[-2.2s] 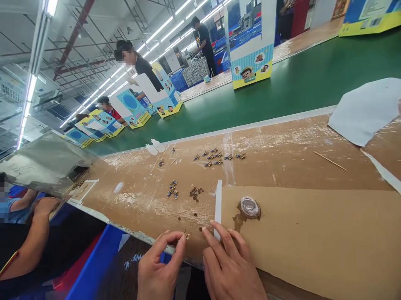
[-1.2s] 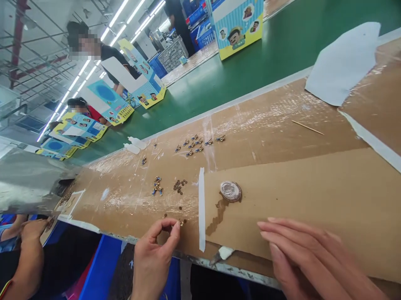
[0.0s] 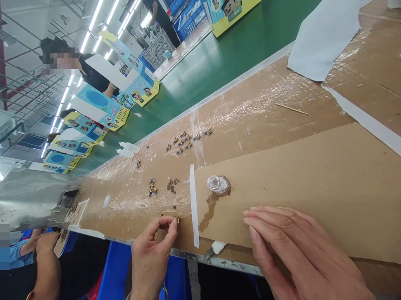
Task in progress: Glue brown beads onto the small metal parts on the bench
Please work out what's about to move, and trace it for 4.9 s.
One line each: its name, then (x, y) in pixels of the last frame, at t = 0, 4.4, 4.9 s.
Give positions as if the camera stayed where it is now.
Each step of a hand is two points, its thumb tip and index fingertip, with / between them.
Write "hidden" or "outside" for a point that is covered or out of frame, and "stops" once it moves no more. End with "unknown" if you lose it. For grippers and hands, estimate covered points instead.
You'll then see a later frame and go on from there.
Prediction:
small gold and blue metal part: (178, 220) (158, 196) hidden
left hand: (177, 223)/(174, 226) (155, 200)/(162, 194) (150, 203)/(155, 198)

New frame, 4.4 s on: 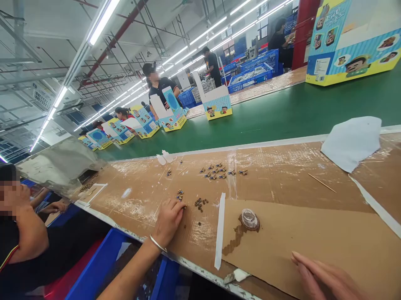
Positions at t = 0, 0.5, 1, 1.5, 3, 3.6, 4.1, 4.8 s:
small gold and blue metal part: (184, 207) hidden hidden hidden (175, 214) stops
small gold and blue metal part: hidden (183, 208) (228, 210) (253, 210) (195, 225) (198, 223) stops
left hand: (181, 209)/(188, 207) (183, 209)/(186, 207) (222, 214)/(227, 210) (248, 210)/(253, 211) (195, 229)/(194, 227) (198, 226)/(194, 226) (197, 225)/(193, 224) (200, 224)/(195, 225)

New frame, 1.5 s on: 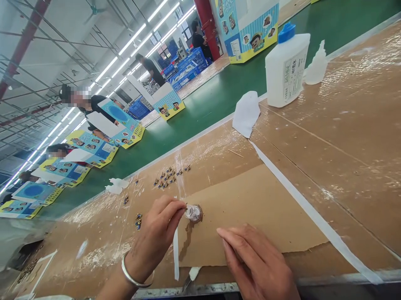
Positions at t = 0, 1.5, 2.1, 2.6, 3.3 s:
small gold and blue metal part: (187, 208) (152, 249) (157, 244) stops
left hand: (182, 211)/(187, 209) (150, 254)/(151, 251) (155, 247)/(155, 248) (156, 246)/(154, 247) (158, 243)/(157, 246)

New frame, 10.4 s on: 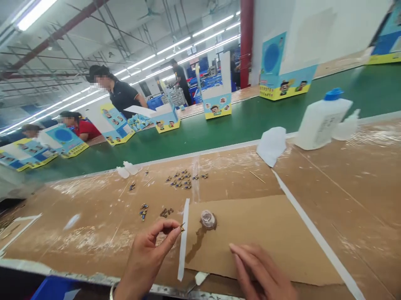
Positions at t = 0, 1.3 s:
small gold and blue metal part: (182, 227) (210, 210)
left hand: (179, 230)/(180, 229) (206, 210)/(207, 212)

